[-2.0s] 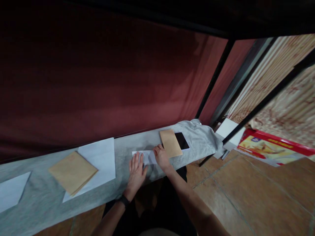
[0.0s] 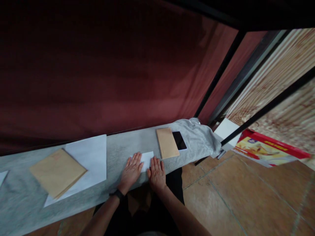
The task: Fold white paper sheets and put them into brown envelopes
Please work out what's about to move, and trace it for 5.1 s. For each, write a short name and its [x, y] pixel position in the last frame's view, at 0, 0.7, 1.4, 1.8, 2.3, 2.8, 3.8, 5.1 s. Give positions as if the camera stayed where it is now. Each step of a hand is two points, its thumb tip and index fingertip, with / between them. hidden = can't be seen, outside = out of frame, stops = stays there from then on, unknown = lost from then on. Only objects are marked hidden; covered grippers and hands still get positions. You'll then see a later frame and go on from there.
folded white paper: [143, 163] [142, 163] [142, 164] [140, 157] [141, 161] [143, 164] [138, 162] [139, 161]
left hand: [142, 165]/[142, 156] [142, 174]/[142, 163] [139, 174]/[146, 167] [138, 163]/[137, 160] [129, 166]/[127, 164] [132, 172]/[131, 166] [128, 170]/[129, 164] [140, 168]/[136, 158]
right hand: [148, 169]/[151, 159] [147, 175]/[150, 163] [150, 174]/[150, 164] [154, 164]/[154, 160] [152, 159]/[151, 159] [141, 175]/[140, 165] [136, 172]/[135, 163] [149, 172]/[148, 162]

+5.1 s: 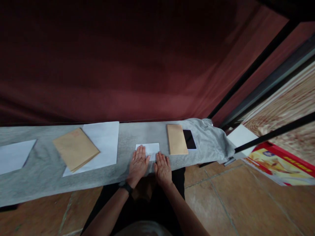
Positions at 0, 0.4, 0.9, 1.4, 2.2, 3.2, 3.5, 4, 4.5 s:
left hand: [148, 158]/[145, 148] [143, 159]/[139, 149] [143, 159]/[140, 149] [145, 157]/[142, 148] [145, 155]/[141, 145] [146, 156]/[145, 147] [151, 167]/[150, 156] [146, 170]/[146, 159] [152, 164]/[152, 154]
right hand: [156, 164]/[157, 155] [154, 160]/[156, 153] [146, 154]/[148, 146] [153, 154]/[156, 145] [154, 154]/[156, 145] [154, 161]/[156, 152] [155, 161]/[156, 152] [150, 164]/[151, 155] [154, 166]/[155, 157]

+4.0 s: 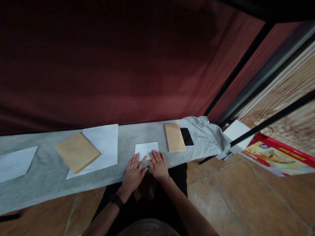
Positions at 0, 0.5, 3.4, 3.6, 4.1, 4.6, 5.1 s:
left hand: [146, 168]/[146, 157] [152, 162]/[151, 152] [139, 151]/[137, 140] [138, 151]/[140, 142] [155, 156]/[156, 148] [146, 154]/[144, 145] [147, 154]/[145, 145]
right hand: [150, 162]/[150, 154] [154, 164]/[155, 155] [159, 151]/[159, 146] [154, 157]/[154, 150] [154, 159]/[153, 151] [150, 156]/[152, 150] [153, 150]/[154, 142]

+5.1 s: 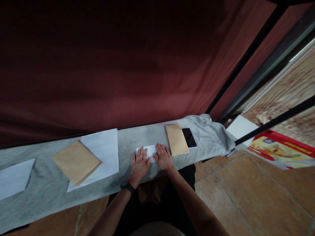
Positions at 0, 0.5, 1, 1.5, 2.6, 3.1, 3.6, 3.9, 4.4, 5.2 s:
left hand: [150, 159]/[146, 149] [153, 158]/[153, 148] [151, 158]/[150, 149] [150, 158]/[149, 149] [147, 161]/[145, 151] [155, 157]/[155, 148] [148, 160]/[147, 150] [150, 158]/[149, 149] [144, 152]/[145, 146] [144, 151]/[143, 152]
right hand: [155, 154]/[156, 146] [156, 154]/[156, 146] [155, 157]/[155, 148] [156, 166]/[156, 156] [157, 171]/[157, 160] [158, 172]/[158, 160] [151, 156]/[151, 149] [153, 153]/[155, 145] stops

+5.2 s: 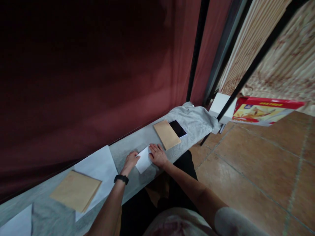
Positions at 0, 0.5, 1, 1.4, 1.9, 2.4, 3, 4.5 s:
left hand: [139, 157]/[138, 158] [139, 156]/[140, 157] [140, 160]/[137, 155] [141, 161]/[138, 153] [143, 160]/[142, 154] [148, 160]/[142, 153] [147, 161]/[142, 153] [143, 170]/[148, 161]
right hand: [150, 155]/[149, 147] [151, 166]/[145, 157] unknown

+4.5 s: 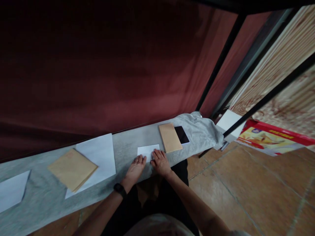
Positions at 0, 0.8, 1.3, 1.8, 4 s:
brown envelope: [72, 169] [72, 169] [72, 169] [72, 169] [101, 153]
left hand: [139, 165]/[146, 158] [139, 157]/[136, 152] [140, 158]/[141, 152] [146, 160]/[142, 151] [106, 157]/[104, 155]
right hand: [152, 162]/[152, 153] [156, 147]/[155, 146] [150, 159]/[151, 151] [151, 159]/[152, 150] [148, 159]/[148, 150]

